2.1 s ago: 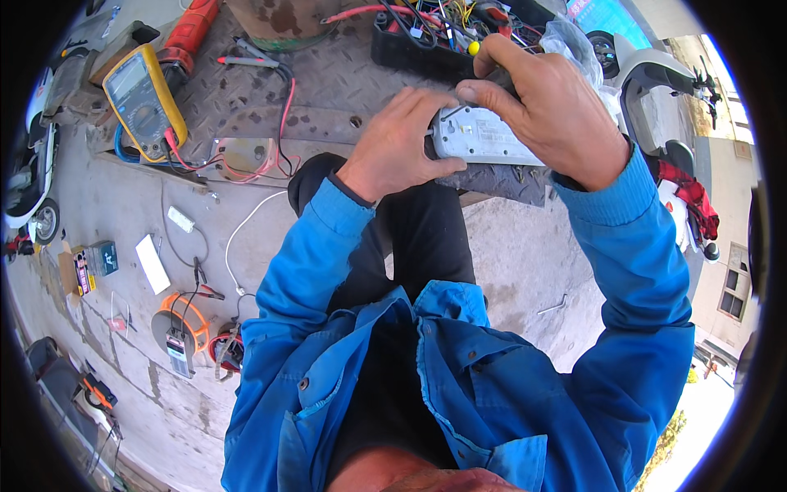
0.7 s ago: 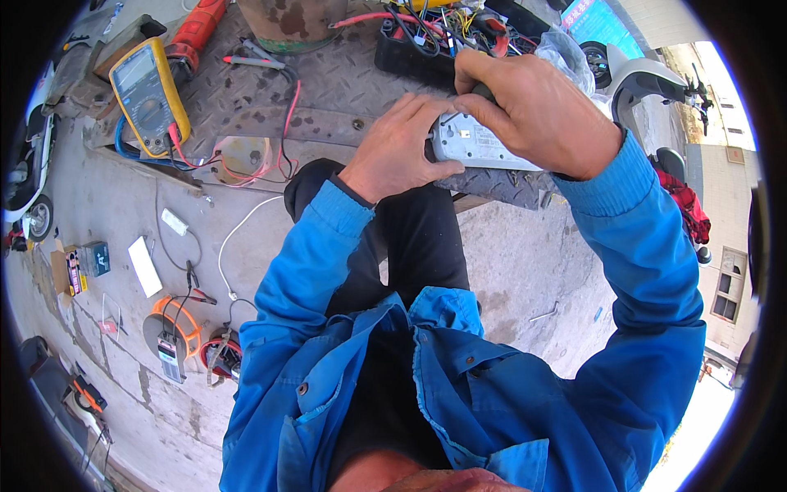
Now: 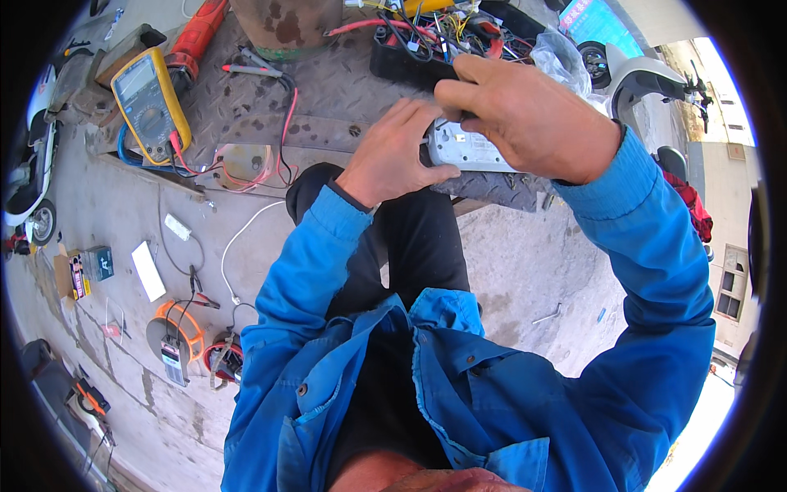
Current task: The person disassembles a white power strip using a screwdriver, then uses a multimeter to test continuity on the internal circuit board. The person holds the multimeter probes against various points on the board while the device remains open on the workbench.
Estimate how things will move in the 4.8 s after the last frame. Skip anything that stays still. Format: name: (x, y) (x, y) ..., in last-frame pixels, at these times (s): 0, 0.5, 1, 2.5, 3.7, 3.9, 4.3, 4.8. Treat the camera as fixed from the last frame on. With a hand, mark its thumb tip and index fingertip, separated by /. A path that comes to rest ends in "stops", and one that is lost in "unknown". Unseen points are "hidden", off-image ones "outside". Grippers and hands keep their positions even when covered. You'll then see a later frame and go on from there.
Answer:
white power strip body: (477, 148) (473, 150) (469, 153) (492, 119) (394, 97) (359, 92) (353, 59) (347, 61)
gray-handled screwdriver: (465, 113) (460, 110) (480, 104) (514, 219) (460, 249) (437, 230) (419, 194) (390, 176)
left hand: (447, 172)/(449, 111) (445, 171)/(446, 110) (450, 177)/(450, 119) (463, 182)/(422, 96) (415, 189)/(343, 135) (359, 185)/(336, 139) (339, 105)/(342, 61) (313, 86)/(349, 61)
right hand: (459, 119)/(452, 99) (451, 116)/(447, 96) (459, 113)/(467, 84) (495, 230)/(529, 222) (449, 258)/(476, 252) (432, 243)/(450, 223) (416, 213)/(425, 182) (395, 179)/(374, 189)

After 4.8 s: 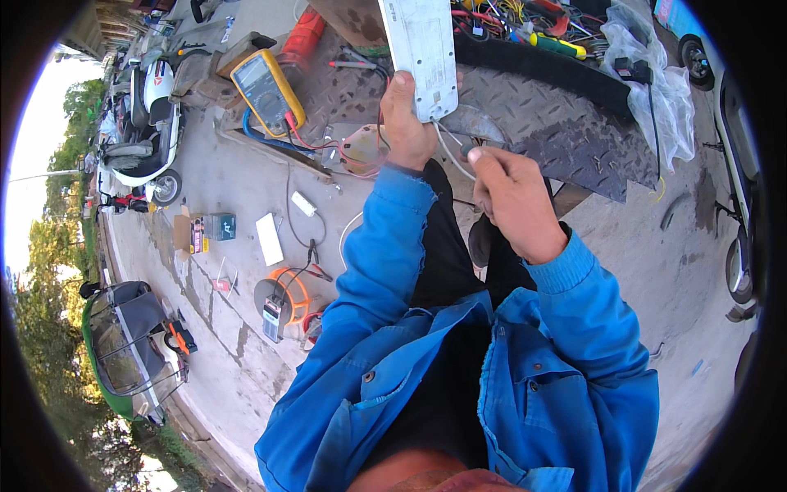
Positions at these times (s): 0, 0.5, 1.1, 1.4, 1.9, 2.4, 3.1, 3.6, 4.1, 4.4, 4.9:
white power strip body: (422, 52) (411, 56) (412, 51) (405, 51) (403, 51) (406, 49) (410, 48) (414, 48) stops
gray-handled screwdriver: (469, 151) (461, 155) (458, 144) (460, 140) (453, 138) (458, 138) (453, 135) (457, 140) (459, 135) (465, 139) (455, 135)
left hand: (391, 73)/(428, 53) (399, 76)/(422, 53) (393, 70)/(420, 53) (385, 68)/(415, 50) (382, 65)/(417, 51) (387, 67)/(418, 53) (391, 68)/(421, 58) (396, 67)/(422, 55) (402, 69)/(418, 54) stops
right hand: (470, 153)/(456, 164) (456, 158)/(449, 141) (462, 164)/(455, 138) (462, 152)/(467, 133) (453, 157)/(462, 140) (454, 154)/(466, 140) (452, 159)/(455, 144) (460, 159)/(468, 147) (473, 157)/(464, 135) (462, 152)/(460, 142) (464, 160)/(464, 144)

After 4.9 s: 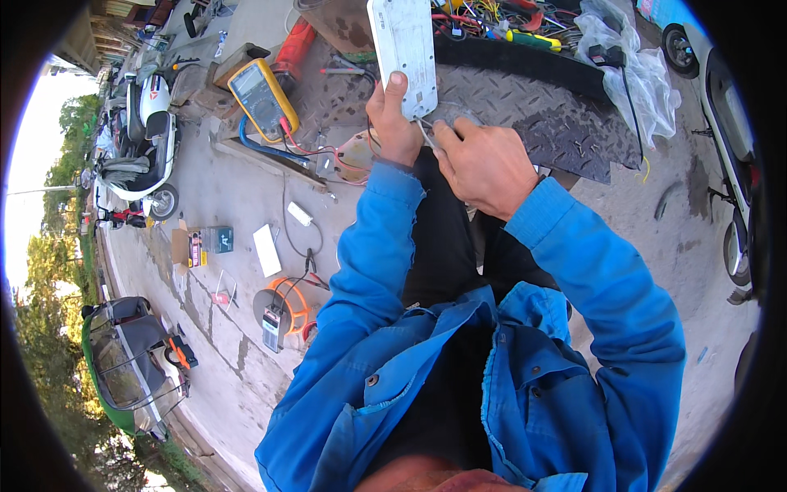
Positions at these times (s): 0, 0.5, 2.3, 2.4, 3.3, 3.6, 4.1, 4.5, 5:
gray-handled screwdriver: (440, 130) (436, 128) (453, 126) (453, 126) (454, 137) (460, 136) stops
right hand: (450, 153)/(449, 139) (451, 157)/(450, 144) (450, 142)/(447, 125) (448, 141)/(446, 123) (456, 153)/(460, 140) (456, 150)/(453, 136) (457, 150)/(453, 139) (461, 148)/(465, 128) (457, 147)/(458, 127)

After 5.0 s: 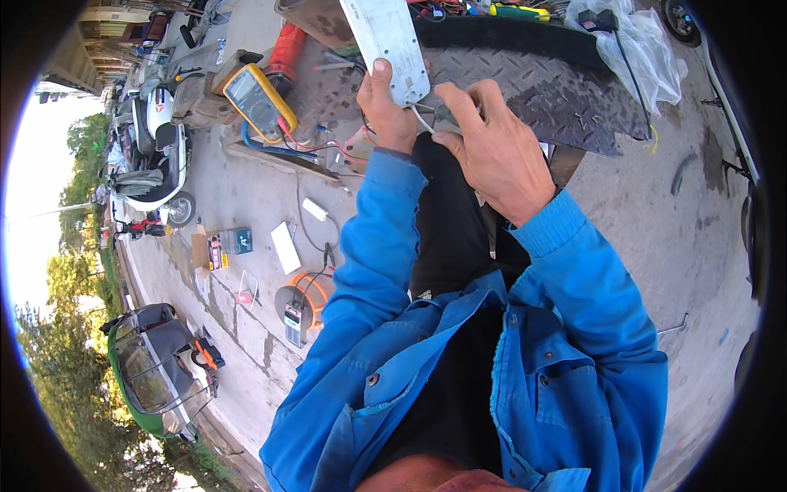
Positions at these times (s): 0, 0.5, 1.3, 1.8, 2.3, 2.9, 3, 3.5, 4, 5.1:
right hand: (449, 130)/(448, 109) (453, 138)/(458, 122) (452, 139)/(453, 117) (456, 141)/(452, 122) (459, 137)/(453, 121) (454, 142)/(450, 120) (463, 136)/(461, 112) (464, 132)/(464, 109) (464, 137)/(465, 114) (462, 139)/(461, 115)

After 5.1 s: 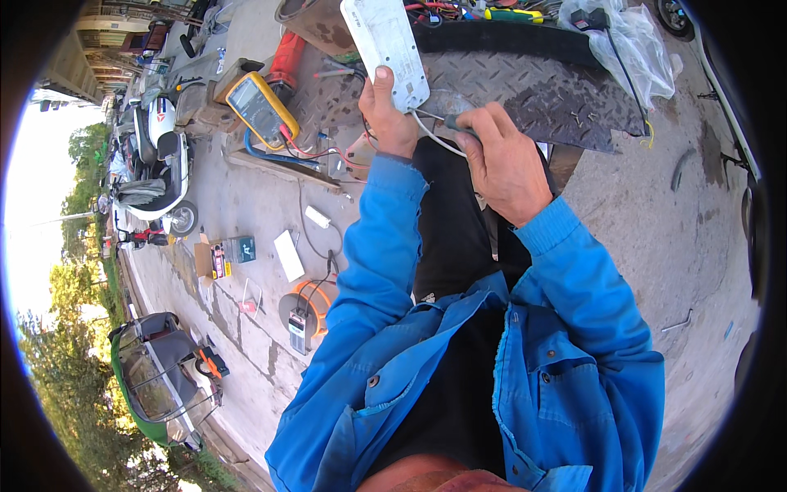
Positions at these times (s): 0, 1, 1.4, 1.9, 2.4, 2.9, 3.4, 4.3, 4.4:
white power strip body: (385, 49) (388, 49) (389, 48) (388, 48) (390, 48) (409, 46) (564, 37) stops
gray-handled screwdriver: (455, 122) (456, 125) (458, 125) (463, 129) (459, 130) (481, 142) (554, 145) (546, 131) (546, 133)
left hand: (375, 69)/(396, 53) (377, 68)/(395, 54) (379, 68)/(395, 54) (382, 68)/(395, 56) (383, 69)/(396, 54) (401, 70)/(409, 52) (555, 79)/(526, 30) stops
right hand: (462, 141)/(459, 117) (461, 142)/(465, 124) (465, 138)/(464, 122) (465, 142)/(461, 123) (466, 142)/(464, 133) (474, 147)/(474, 134) (552, 155)/(553, 139) (538, 133)/(546, 136) (539, 134)/(548, 137)

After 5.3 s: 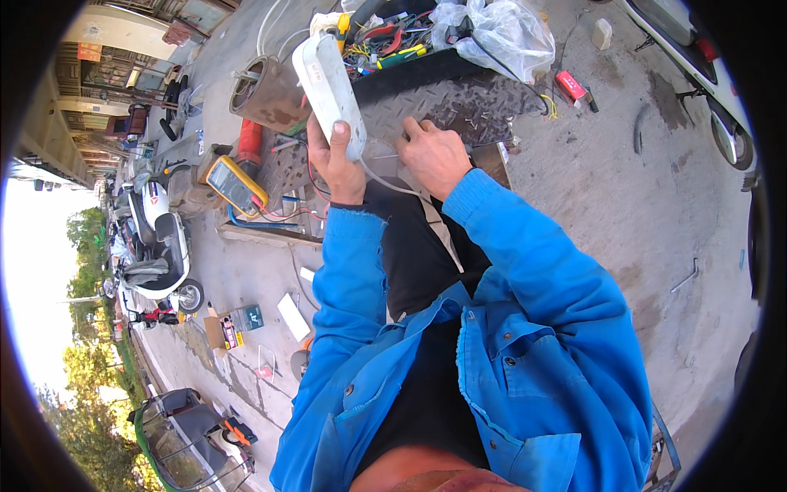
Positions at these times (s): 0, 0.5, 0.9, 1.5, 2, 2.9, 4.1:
white power strip body: (332, 96) (332, 108) (353, 101) (380, 112) (398, 121) (422, 109) (423, 111)
white power strip socket cover: hidden hidden hidden (358, 112) (351, 126) (326, 128) (299, 162)
gray-handled screwdriver: (398, 155) (434, 128) (404, 98) (404, 98) (404, 98) (404, 98) hidden
left hand: (337, 123)/(326, 99) (330, 132)/(325, 114) (339, 129)/(348, 108) (375, 143)/(365, 112) (361, 145)/(369, 120) (309, 144)/(341, 115) (316, 181)/(294, 164)
right hand: (413, 155)/(410, 145) (449, 129)/(447, 124) (374, 126)/(396, 90) (360, 128)/(380, 103) (375, 122)/(385, 110) (442, 93)/(415, 87) (443, 90)/(410, 85)

